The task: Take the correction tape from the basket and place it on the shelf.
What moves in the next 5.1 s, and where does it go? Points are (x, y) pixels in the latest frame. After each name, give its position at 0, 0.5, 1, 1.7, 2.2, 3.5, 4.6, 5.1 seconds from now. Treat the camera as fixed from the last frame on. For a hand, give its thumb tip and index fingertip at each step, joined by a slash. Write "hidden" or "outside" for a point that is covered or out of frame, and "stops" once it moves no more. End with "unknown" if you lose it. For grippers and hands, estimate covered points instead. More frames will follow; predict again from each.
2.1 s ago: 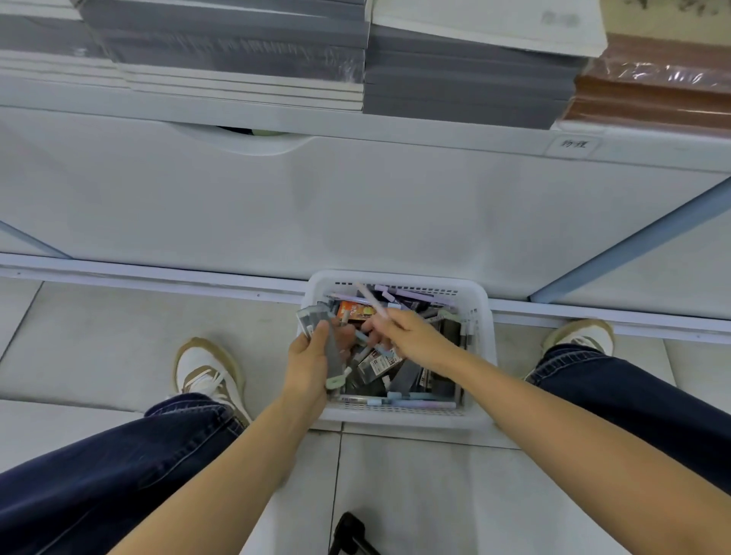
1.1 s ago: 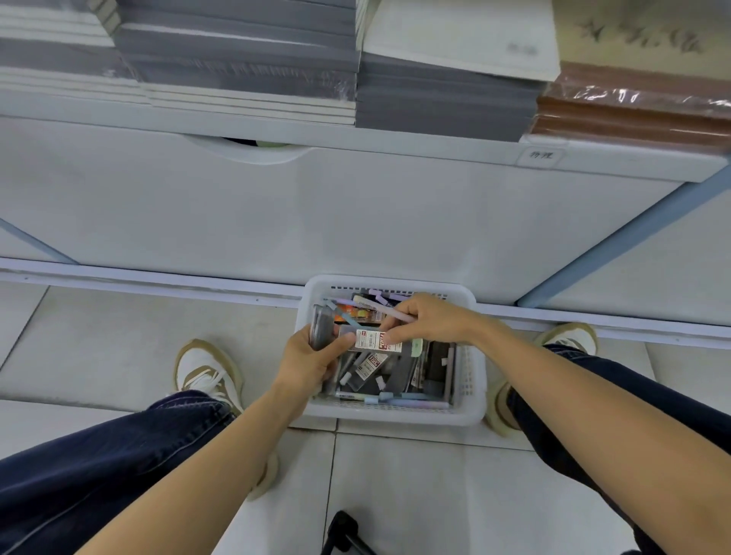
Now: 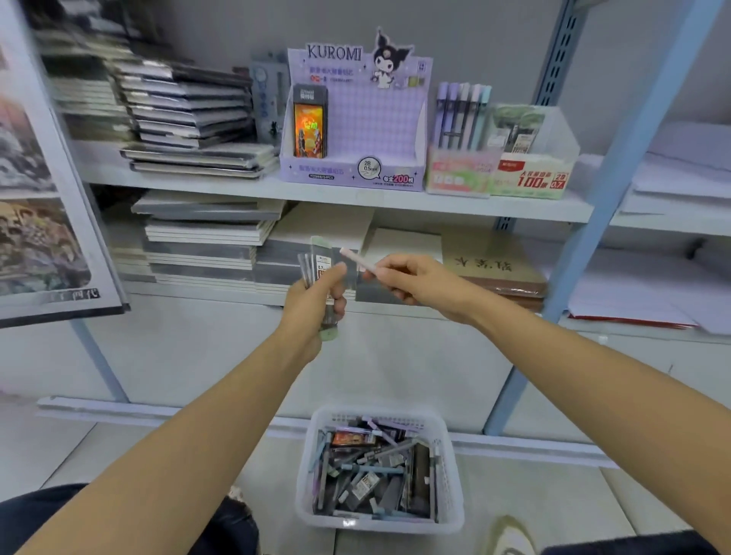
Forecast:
pale pink pen: (365, 264) (376, 220) (491, 66) (455, 111) (447, 113) (454, 88) stops
green-capped clear refill case: (324, 275) (312, 204) (382, 116) (398, 93) (399, 94) (511, 31) (535, 114) (535, 114)
green-capped clear refill case: (308, 275) (290, 201) (363, 103) (378, 88) (378, 87) (422, 110) (469, 123) (503, 114)
green-capped clear refill case: hidden hidden hidden (365, 90) (366, 89) hidden hidden (472, 108)
left hand: (345, 266)/(338, 277) (333, 201)/(332, 211) (396, 114)/(396, 122) (407, 95)/(406, 104) (409, 95)/(407, 102) (426, 83)/(447, 96) (477, 85)/(494, 112) (510, 114)/(495, 126)
right hand: (376, 270)/(366, 281) (412, 216)/(408, 206) (537, 30)/(528, 32) (465, 79)/(460, 79) (452, 75)/(459, 77) (551, 10)/(544, 20) (536, 85)/(532, 79) (534, 98)/(527, 91)

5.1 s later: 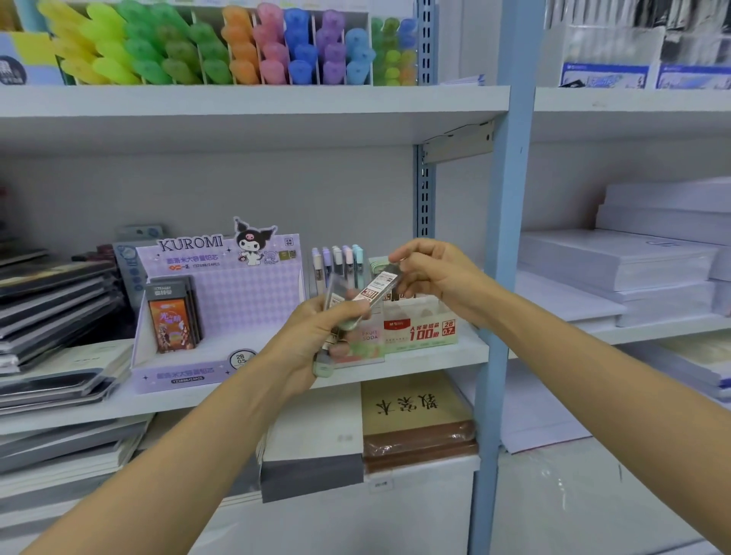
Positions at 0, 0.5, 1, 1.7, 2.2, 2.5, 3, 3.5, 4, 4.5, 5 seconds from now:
green-capped clear refill case: (368, 298) (387, 306) (420, 253) (404, 278) stops
green-capped clear refill case: (336, 295) (338, 293) (343, 315) (333, 319) (356, 316) (367, 306) (437, 263) (431, 251) (421, 273) (423, 280) (411, 296)
left hand: (372, 302)/(366, 303) (374, 302)/(359, 293) (351, 287)/(370, 289) (344, 293)/(358, 293) (367, 315)/(372, 308) (364, 310)/(357, 300) (416, 351)/(417, 297) (398, 349)/(402, 301) (394, 349)/(399, 295) (393, 349)/(399, 292) outside/(301, 541)
right hand: (397, 268)/(388, 265) (388, 300)/(366, 280) (425, 249)/(429, 240) (407, 275)/(406, 253) (371, 271)/(362, 265) (388, 296)/(400, 301) (436, 263)/(443, 252) (432, 253)/(435, 237) (421, 257)/(419, 239) (422, 259)/(420, 249) (322, 481)/(318, 486)

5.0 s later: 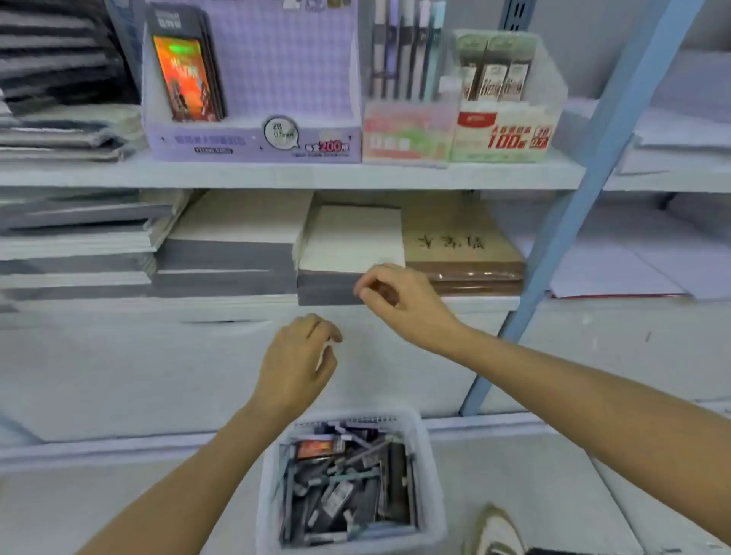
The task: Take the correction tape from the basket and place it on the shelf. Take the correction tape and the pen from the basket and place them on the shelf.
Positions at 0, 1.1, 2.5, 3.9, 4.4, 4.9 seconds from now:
green-capped clear refill case: hidden hidden hidden (343, 389) (355, 289) (513, 74)
black case with dark holographic label: hidden hidden (374, 465) (306, 393) (310, 311) (374, 169)
black case with purple holographic label: hidden (367, 452) (321, 465) (283, 396) (279, 318) (326, 155)
left hand: (326, 352)/(337, 342) (335, 472)/(334, 457) (327, 472)/(331, 477) (319, 408)/(317, 406) (325, 322)/(341, 315) (377, 186)/(386, 184)
right hand: (364, 290)/(359, 295) (367, 431)/(365, 429) (367, 453)/(369, 451) (347, 369)/(337, 355) (362, 265)/(363, 247) (542, 29)/(539, 1)

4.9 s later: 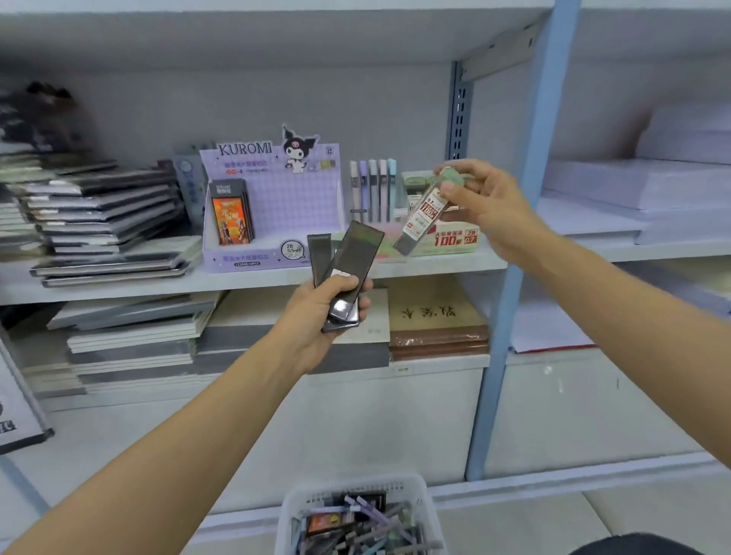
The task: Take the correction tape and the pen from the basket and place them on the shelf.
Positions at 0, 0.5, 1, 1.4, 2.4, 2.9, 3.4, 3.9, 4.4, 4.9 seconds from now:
green-capped clear refill case: (426, 213) (459, 176) (457, 184) (454, 195) hidden hidden hidden hidden hidden hidden
green-capped clear refill case: hidden (360, 183) (360, 189) (367, 200) (447, 156) (459, 172) (453, 195) stops
black case with dark holographic label: (352, 269) (374, 211) (375, 213) (378, 223) (360, 226) (367, 219) (372, 219) (360, 214) (326, 203) (302, 198)
black case with purple holographic label: (321, 263) (342, 203) (344, 207) (350, 212) (327, 215) (333, 209) (339, 209) (320, 209) (277, 199) (224, 219)
left hand: (354, 279)/(361, 277) (378, 221)/(381, 217) (384, 225)/(381, 221) (391, 236)/(384, 227) (362, 236)/(359, 229) (367, 230)/(361, 224) (373, 232)/(368, 225) (350, 209)/(349, 213) (312, 194)/(308, 193) (246, 219)/(250, 214)
right hand: (441, 188)/(436, 175) (467, 151)/(455, 147) (461, 160)/(450, 160) (430, 146)/(429, 147) (465, 118)/(460, 120) (471, 140)/(459, 141) (457, 174)/(454, 170) (380, 201)/(367, 183) (353, 198)/(347, 225) (297, 161)/(286, 145)

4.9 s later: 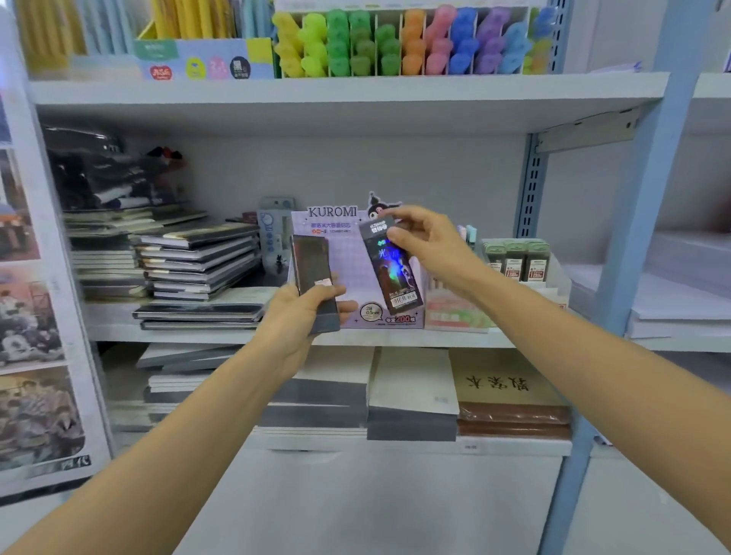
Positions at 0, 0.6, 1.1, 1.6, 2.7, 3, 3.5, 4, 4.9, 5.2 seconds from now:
black case with dark holographic label: (391, 267) (318, 267) (314, 268) (313, 276) (308, 290) hidden hidden hidden hidden hidden
black case with purple holographic label: (315, 283) (271, 298) (277, 300) (277, 299) (318, 266) (328, 297) (316, 271) (311, 274) stops
left hand: (336, 284)/(339, 279) (287, 302)/(283, 288) (292, 302)/(290, 292) (294, 301)/(292, 291) (297, 271)/(304, 280) (313, 285)/(320, 292) (296, 351)/(299, 304) (296, 352)/(300, 307) (307, 389)/(316, 359) outside/(350, 549)
right hand: (389, 232)/(379, 215) (333, 247)/(332, 238) (323, 244)/(321, 236) (318, 257)/(318, 249) (332, 269)/(326, 275) (318, 267)/(309, 250) (329, 252)/(331, 242) (313, 252)/(313, 243) (323, 329)/(317, 330) (380, 545)/(382, 550)

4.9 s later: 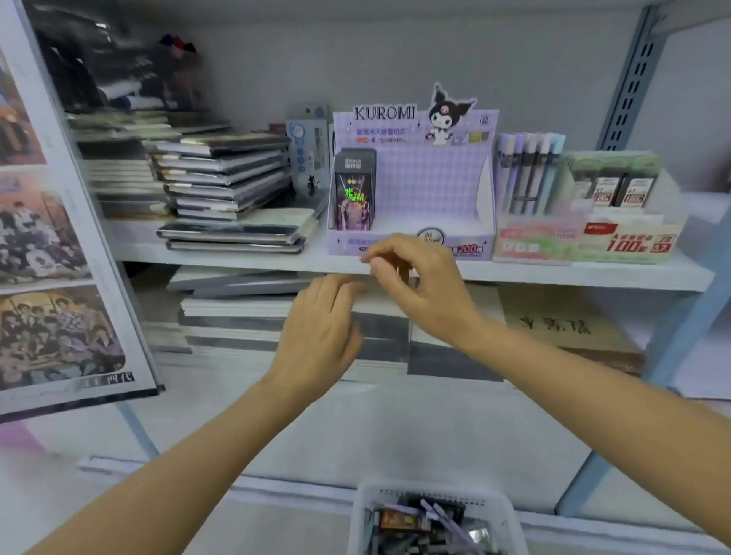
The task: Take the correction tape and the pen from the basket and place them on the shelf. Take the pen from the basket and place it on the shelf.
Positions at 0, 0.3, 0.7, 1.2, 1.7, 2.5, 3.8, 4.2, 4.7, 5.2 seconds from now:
lavender pen: hidden hidden hidden hidden (466, 515) (447, 461) (540, 166) (526, 169) (570, 123) (570, 123)
lavender pen: hidden hidden hidden hidden (454, 528) (430, 459) (471, 215) (470, 220) (502, 211) (568, 130)
pair of grey pens: hidden hidden hidden hidden (442, 522) (418, 452) (450, 228) (448, 230) (470, 231) (464, 229)
left hand: (350, 324)/(360, 292) (374, 490)/(386, 475) outside/(372, 534) outside/(377, 538) (439, 509)/(454, 526) (434, 423)/(450, 434) (478, 187)/(497, 190) (477, 194)/(499, 194) (502, 194)/(519, 204) (490, 200)/(509, 205)
right hand: (373, 256)/(365, 258) (418, 475)/(418, 479) outside/(453, 508) outside (439, 515)/(441, 541) (432, 413)/(433, 417) (541, 132)/(536, 131) (519, 152)/(526, 145) (523, 157)/(514, 164) (609, 85)/(597, 89)

